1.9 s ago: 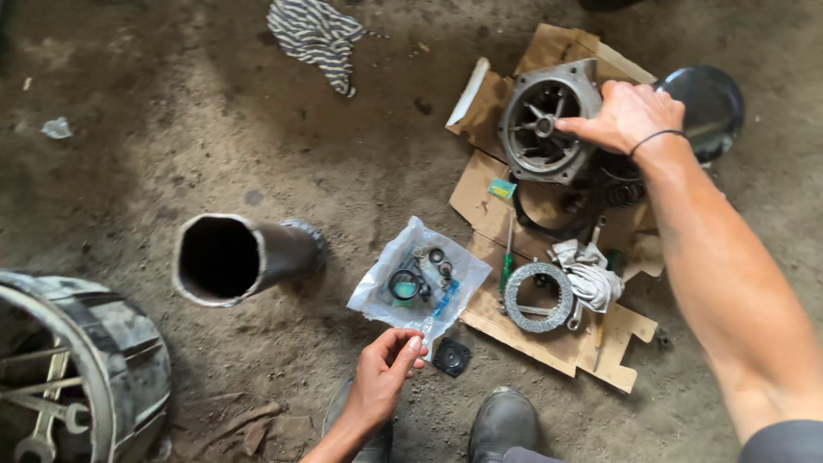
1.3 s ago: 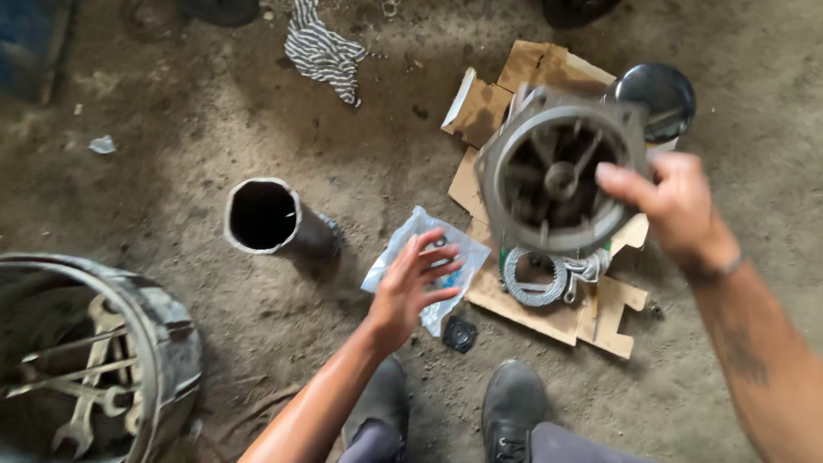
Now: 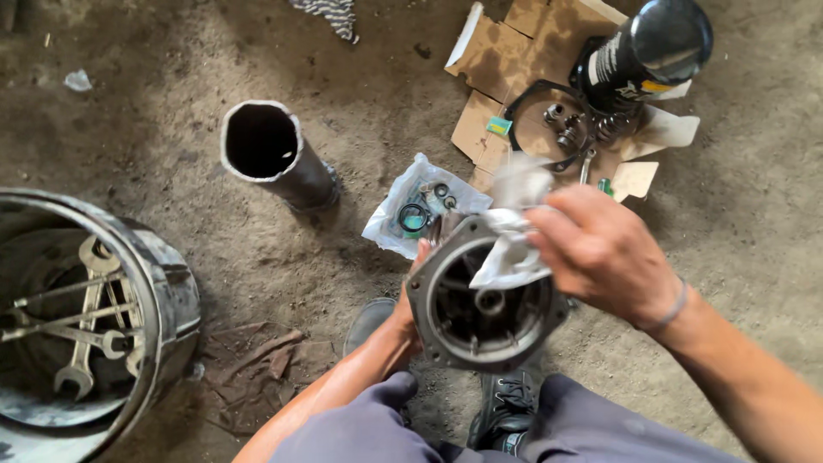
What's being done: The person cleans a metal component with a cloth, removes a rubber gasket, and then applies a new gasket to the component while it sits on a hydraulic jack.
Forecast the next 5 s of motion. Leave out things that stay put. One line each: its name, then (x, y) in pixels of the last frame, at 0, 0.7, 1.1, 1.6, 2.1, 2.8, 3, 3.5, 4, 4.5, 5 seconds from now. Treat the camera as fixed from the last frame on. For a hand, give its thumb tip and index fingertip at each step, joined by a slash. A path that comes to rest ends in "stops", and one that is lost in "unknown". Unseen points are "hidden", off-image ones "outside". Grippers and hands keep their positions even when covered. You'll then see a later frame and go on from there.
grey cast metal housing: (489, 296) (475, 271) (477, 268) (479, 263) (473, 263) (489, 287) (482, 284) (465, 269) (471, 282) (359, 48) (211, 88)
white cloth rag: (514, 231) (551, 253) (523, 221) (507, 280) (503, 322) (493, 305) (522, 294) (514, 293) (541, 267) (513, 141) (311, 139)
left hand: (428, 255)/(469, 258) (409, 237)/(460, 242) (407, 233)/(464, 236) (408, 238)/(422, 220) (441, 263)/(412, 215) (432, 253)/(438, 234) (418, 252)/(430, 237) (393, 246)/(447, 243) (375, 242)/(454, 247) outside outside/(1, 220)
right hand: (539, 243)/(534, 225) (562, 291)/(555, 270) (551, 254)/(535, 216) (527, 301)/(517, 268) (516, 297)/(512, 278) (510, 334)/(486, 320) (549, 310)/(524, 294) (559, 305)/(530, 297) (523, 284)/(535, 264) (421, 28)/(395, 63) (256, 77)/(264, 80)

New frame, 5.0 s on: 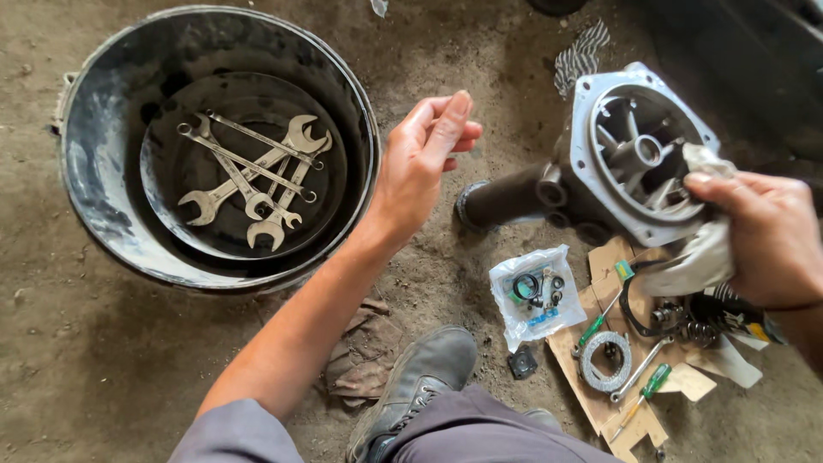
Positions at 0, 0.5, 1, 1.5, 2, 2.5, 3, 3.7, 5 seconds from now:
grey cast metal housing: (637, 157) (624, 174) (668, 198) (672, 200) (670, 196) (778, 202) outside (808, 208) (813, 206)
white cloth rag: (697, 238) (671, 243) (682, 252) (693, 248) (703, 222) (816, 314) outside (803, 276) (817, 245)
dark steel pipe stand: (504, 201) (504, 201) (504, 201) (504, 201) (557, 228) (611, 256) (716, 242) hidden (668, 221)
left hand: (459, 106)/(472, 117) (541, 173)/(527, 108) (648, 148)/(634, 105) (656, 132)/(639, 146) (562, 226)/(559, 199) (644, 249)/(670, 203) (747, 220)/(765, 203) (700, 242)/(706, 218) (819, 145)/(778, 125)
right hand: (705, 184)/(683, 183) (673, 182)/(652, 197) (704, 192)/(689, 224) (697, 206)/(679, 220) (695, 209)/(687, 214) (760, 224)/(748, 232) (810, 236)/(788, 252) outside/(800, 228) outside/(822, 197)

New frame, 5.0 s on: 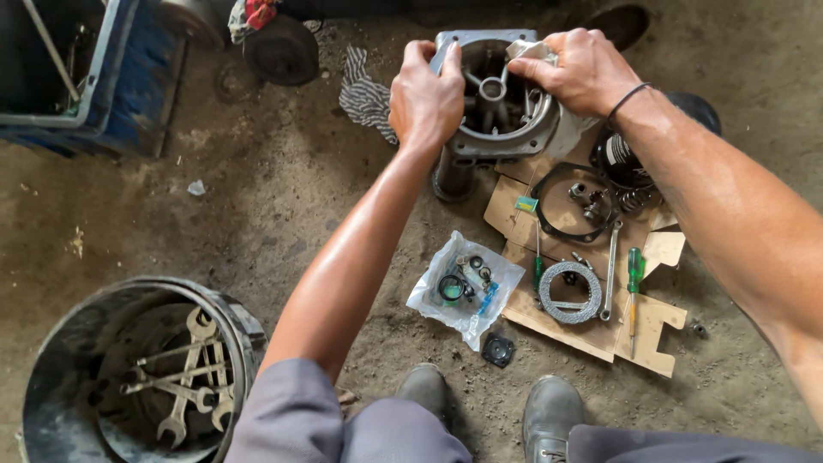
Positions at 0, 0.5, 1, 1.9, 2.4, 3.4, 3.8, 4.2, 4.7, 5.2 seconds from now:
grey cast metal housing: (492, 96) (511, 89) (528, 82) (476, 9) outside (452, 4) outside stops
white cloth rag: (556, 103) (568, 75) (580, 46) hidden hidden outside (510, 245) (565, 242) (513, 303) (487, 313)
dark steel pipe stand: (453, 177) (453, 177) (438, 168) (439, 89) (438, 95) (450, 101) stops
left hand: (454, 46)/(429, 48) (416, 49)/(410, 64) (479, 164)/(439, 113) (463, 48)/outside (463, 53)/(425, 10) outside (463, 220)/(495, 208) (472, 262)/(547, 270) (518, 314)/(542, 309) (484, 299)/(490, 323)

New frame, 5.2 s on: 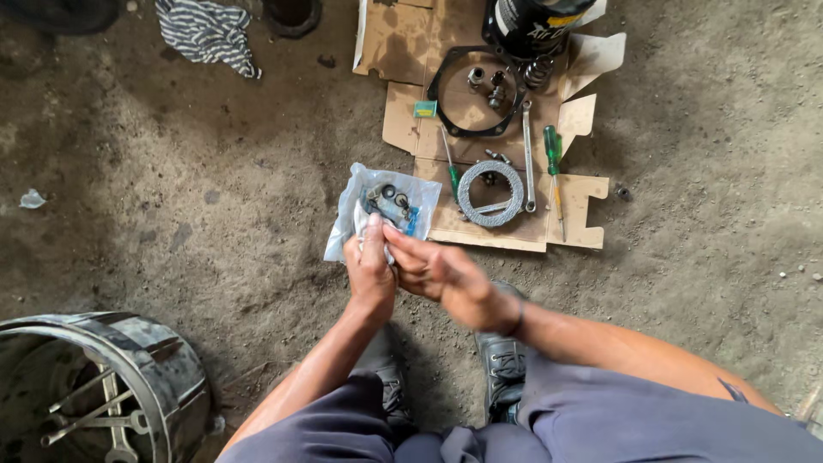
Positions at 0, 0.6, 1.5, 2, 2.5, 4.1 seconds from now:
white cloth rag: (375, 238) (349, 215) (312, 216) (305, 215) (320, 216) (259, 241)
silver mesh filter ring: (490, 193) (484, 175) outside outside outside hidden
left hand: (376, 222)/(393, 244) (340, 190)/(358, 210) (291, 189)/(319, 204) (281, 187)/(308, 201) (301, 188)/(325, 201) (224, 218)/(260, 221)
right hand: (446, 254)/(388, 236) (474, 216)/(477, 198) outside outside unknown

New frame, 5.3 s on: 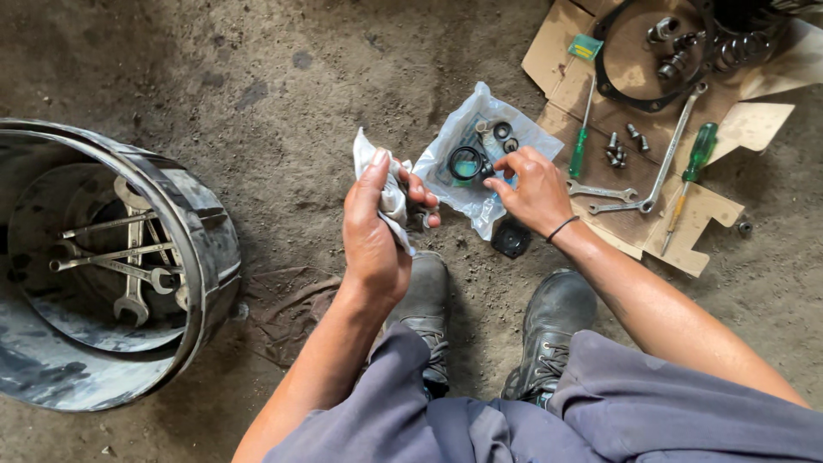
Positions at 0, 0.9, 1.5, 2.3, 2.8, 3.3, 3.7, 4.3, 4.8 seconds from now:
white cloth rag: (386, 193) (388, 203) (378, 204) (469, 180) (490, 164) stops
small green and yellow blade packet: (585, 48) (585, 48) (585, 48) (585, 48) (599, 48) (618, 146) (631, 160) (621, 160) (635, 154)
small black rubber O-ring: (490, 174) (484, 169) (502, 194) (517, 185) (479, 175) (553, 159) (572, 180) (560, 182) (558, 182)
left hand: (374, 158)/(401, 177) (377, 168)/(404, 190) (355, 173)/(389, 196) (513, 208)/(502, 182) (480, 177)/(474, 182) (550, 165)/(544, 164) (569, 181)/(566, 181) (560, 184)/(555, 187) (558, 183)/(553, 186)
right hand: (489, 184)/(500, 172) (478, 174)/(482, 165) (501, 194)/(506, 191) (531, 189)/(525, 184) (578, 64)/(589, 47) (588, 163)/(583, 147) (590, 189)/(589, 160) (572, 196)/(576, 172) (574, 191)/(574, 171)

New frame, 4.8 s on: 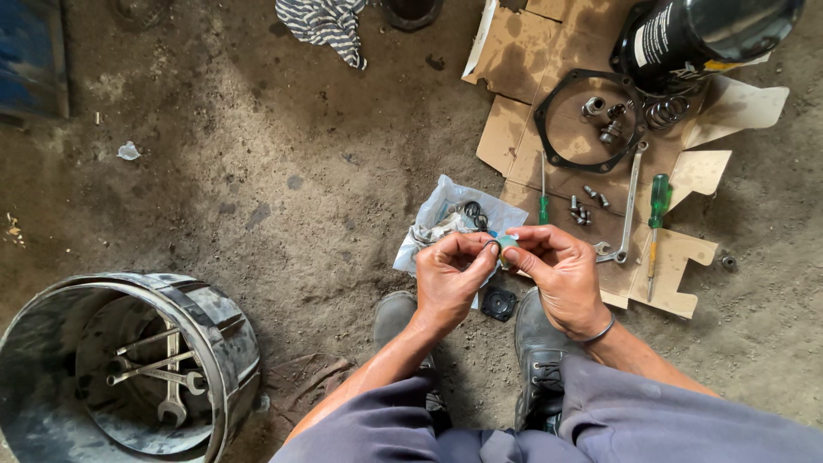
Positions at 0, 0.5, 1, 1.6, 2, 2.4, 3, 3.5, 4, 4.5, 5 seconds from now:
small green and yellow blade packet: (507, 240) (546, 118) (528, 137) stops
small black rubber O-ring: (492, 247) (458, 229) (452, 220) (481, 226) (483, 233) (486, 225) (490, 226) (487, 231) (481, 227) (485, 226) (469, 223)
left hand: (493, 248)/(490, 250) (458, 231)/(460, 235) (451, 227)/(454, 224) (477, 236)/(478, 231) (477, 239)/(471, 228) (476, 232)/(480, 226) (483, 240)/(487, 232) (483, 238)/(486, 235) (475, 233)/(479, 229) (478, 235)/(481, 232) (463, 229)/(472, 226)
right hand: (510, 253)/(509, 233) (534, 130)/(545, 117) (531, 140)/(532, 137) (496, 227)/(488, 220) (495, 235)/(489, 223) (498, 234)/(492, 216) (500, 230)/(491, 218) (502, 236)/(490, 210) (516, 228)/(509, 212) (496, 233)/(494, 219) (505, 236)/(503, 220)

